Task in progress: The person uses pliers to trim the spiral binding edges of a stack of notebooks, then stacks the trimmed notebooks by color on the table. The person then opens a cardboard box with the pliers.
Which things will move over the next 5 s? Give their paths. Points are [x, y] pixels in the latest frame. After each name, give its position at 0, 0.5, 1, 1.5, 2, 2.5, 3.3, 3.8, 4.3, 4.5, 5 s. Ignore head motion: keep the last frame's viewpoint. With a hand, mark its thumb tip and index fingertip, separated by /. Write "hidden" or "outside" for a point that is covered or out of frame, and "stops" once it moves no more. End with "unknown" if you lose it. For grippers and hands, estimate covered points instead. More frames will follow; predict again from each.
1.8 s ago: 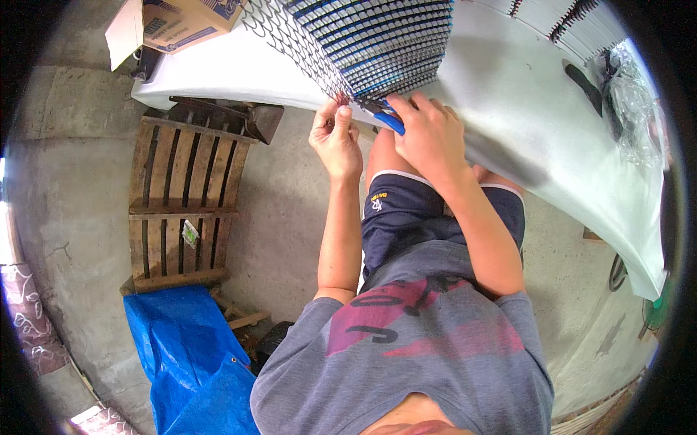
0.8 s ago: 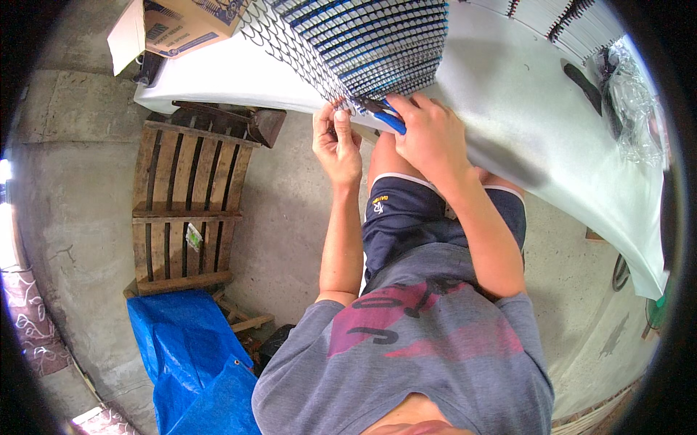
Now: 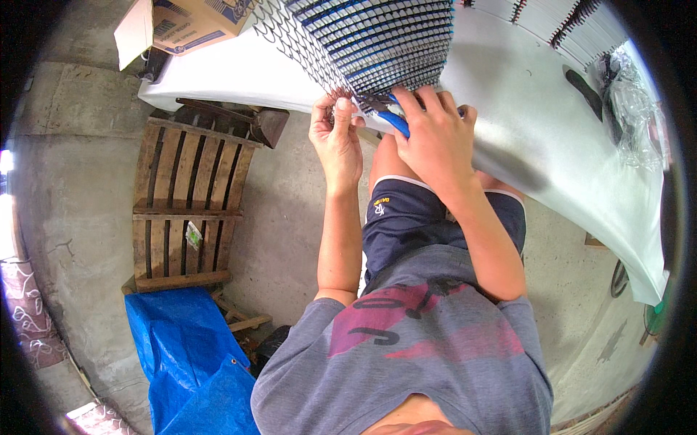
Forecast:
blue-handled cutting pliers: [387, 111] [391, 111] [385, 109] [392, 103] [381, 105] [391, 100] [393, 98] [382, 94] stops
bunch of black spiral coil offcuts: [331, 115] [329, 119] [331, 122] [335, 124] [319, 112] [320, 113] [336, 119] [314, 93] [315, 94] stops
left hand: [340, 99]/[339, 91] [343, 101]/[340, 94] [345, 104]/[342, 96] [305, 112]/[325, 95] [325, 94]/[328, 87] [329, 97]/[328, 86] [313, 103]/[328, 89] [334, 75]/[326, 69] [328, 77]/[323, 75] [332, 80]/[324, 74] [331, 87]/[327, 73]
right hand: [403, 127]/[400, 93] [408, 125]/[400, 97] [403, 122]/[397, 93] [406, 122]/[403, 84] [402, 122]/[393, 90] [404, 116]/[400, 82] [406, 113]/[402, 84] [399, 111]/[399, 82] [399, 103]/[400, 90] [399, 113]/[400, 84] [392, 114]/[398, 88]

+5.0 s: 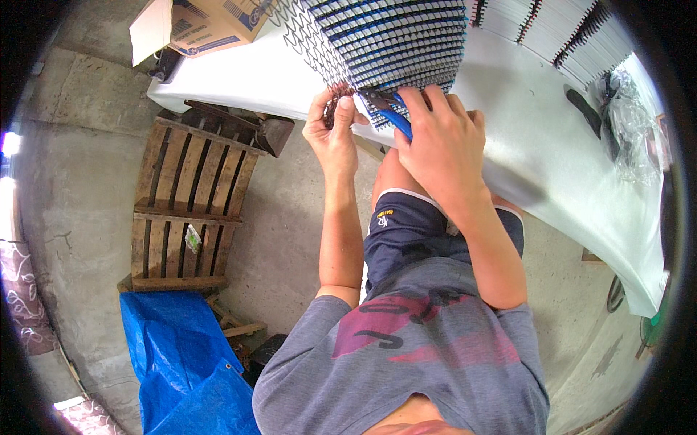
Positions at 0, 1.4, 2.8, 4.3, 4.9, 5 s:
bunch of black spiral coil offcuts: [331, 110] [327, 128] hidden hidden hidden hidden
left hand: [346, 100]/[342, 86] [336, 113]/[324, 102] [603, 260]/[611, 259] [343, 87]/[336, 75] stops
right hand: [402, 129]/[409, 104] [409, 122]/[406, 97] [547, 245]/[558, 216] [416, 131]/[406, 87] [414, 121]/[410, 77] [410, 120]/[410, 75]

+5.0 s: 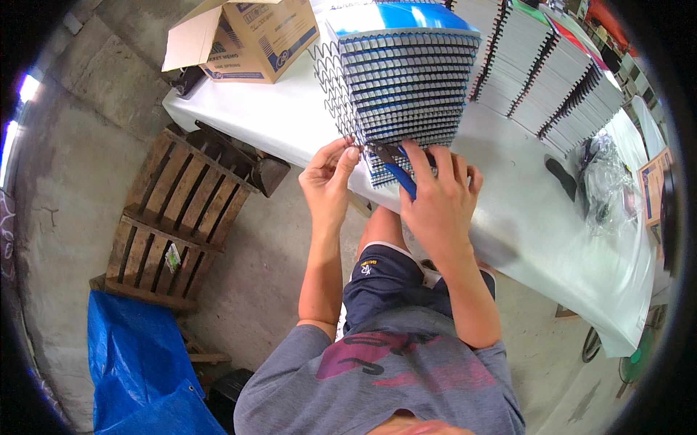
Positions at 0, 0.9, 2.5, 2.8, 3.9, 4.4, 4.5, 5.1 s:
blue-handled cutting pliers: [394, 165] [397, 160] [390, 156] [393, 154] [394, 147] [388, 143] [389, 143] [395, 138]
bunch of black spiral coil offcuts: hidden [326, 161] [338, 153] [348, 162] [324, 144] [323, 148] [324, 147] [325, 132]
left hand: [352, 149]/[349, 138] [306, 152]/[324, 143] [350, 143]/[343, 141] [356, 147]/[343, 145] [344, 122]/[347, 114] [346, 127]/[346, 117] [347, 127]/[347, 118] [302, 123]/[322, 108]
right hand: [404, 183]/[411, 146] [409, 181]/[412, 140] [411, 174]/[407, 141] [414, 177]/[408, 138] [410, 177]/[406, 137] [410, 161]/[406, 129] [411, 160]/[406, 129] [419, 159]/[412, 112]

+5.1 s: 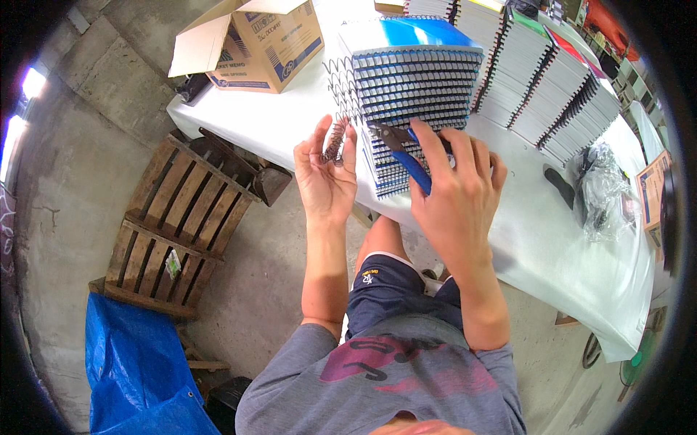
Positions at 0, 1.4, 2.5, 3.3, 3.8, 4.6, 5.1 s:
blue-handled cutting pliers: [402, 150] [399, 140] [491, 179] [573, 311] [515, 250] [493, 225] [431, 158]
bunch of black spiral coil offcuts: [333, 144] [330, 139] [399, 194] hidden hidden hidden hidden
left hand: [311, 134]/[330, 120] [348, 124]/[343, 109] [380, 187]/[400, 172] [629, 204]/[616, 206] [284, 179]/[304, 165] [374, 203]/[362, 160] [357, 187]/[334, 143]
right hand: [423, 171]/[418, 126] [421, 164]/[419, 114] [483, 189]/[505, 147] [564, 305]/[579, 297] [502, 259]/[514, 230] [482, 239]/[489, 203] [440, 189]/[446, 131]

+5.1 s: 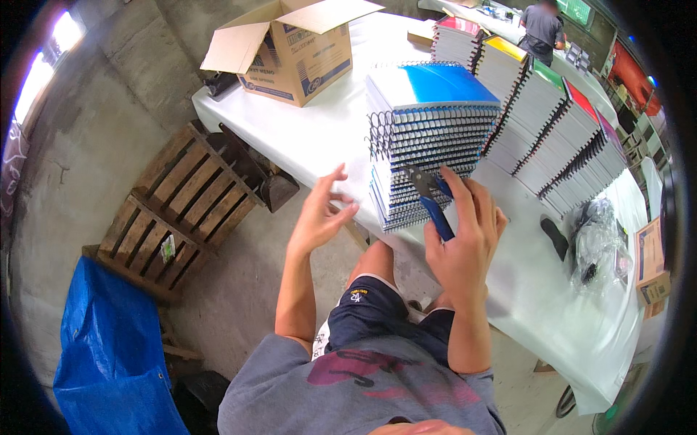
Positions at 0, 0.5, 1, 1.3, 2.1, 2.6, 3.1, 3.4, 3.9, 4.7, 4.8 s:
blue-handled cutting pliers: [429, 196] [423, 185] [419, 185] [417, 184] [420, 179] [427, 180] [428, 171] [424, 171] [436, 169] [428, 167] [429, 166]
bunch of black spiral coil offcuts: hidden hidden [357, 163] [354, 164] [351, 169] [313, 171] [353, 153] hidden hidden hidden hidden
left hand: [358, 210]/[345, 165] [382, 142]/[375, 131] [380, 144]/[376, 135] [380, 143]/[374, 134] [377, 149]/[374, 143] [299, 170]/[310, 151] [373, 130]/[363, 143] [377, 123]/[371, 138] [382, 129]/[372, 136] [362, 137]/[355, 141] [310, 129]/[330, 144]
right hand: [433, 225]/[446, 173] [433, 214]/[444, 162] [422, 212]/[439, 166] [427, 208]/[434, 170] [428, 202]/[436, 163] [435, 207]/[443, 163] [435, 197]/[447, 149] [436, 195]/[441, 153] [444, 192]/[453, 149] [438, 189]/[441, 151] [440, 192]/[445, 150]

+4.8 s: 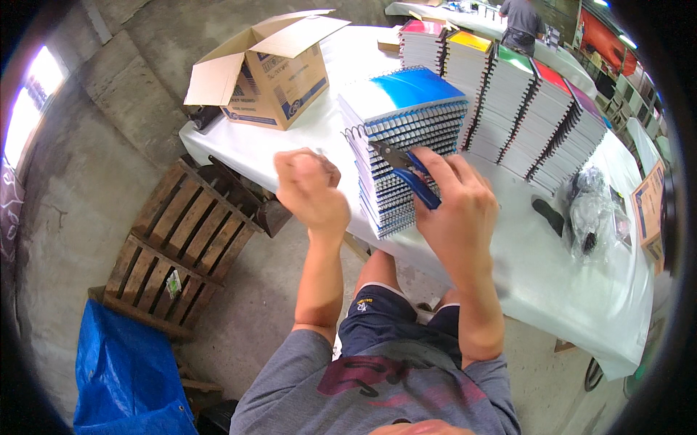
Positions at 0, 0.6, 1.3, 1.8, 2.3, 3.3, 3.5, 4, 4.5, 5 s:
blue-handled cutting pliers: [407, 169] [413, 157] [410, 158] [410, 160] [536, 272] [533, 305] [496, 263] [412, 164] [399, 183] [401, 175]
left hand: [292, 151]/[312, 162] [314, 130]/[329, 121] [370, 145]/[363, 116] [359, 133]/[349, 124] [469, 222]/[480, 231] [486, 284]/[508, 243] [345, 144]/[353, 108] [354, 118]/[371, 104] [353, 124]/[369, 106] [349, 122]/[367, 104]
right hand: [422, 191]/[419, 151] [433, 180]/[428, 129] [426, 183]/[422, 144] [419, 180]/[418, 139] [518, 272]/[536, 249] [527, 313]/[538, 294] [486, 271]/[499, 243] [411, 186]/[410, 147] [405, 192]/[396, 165] [398, 198]/[401, 157]

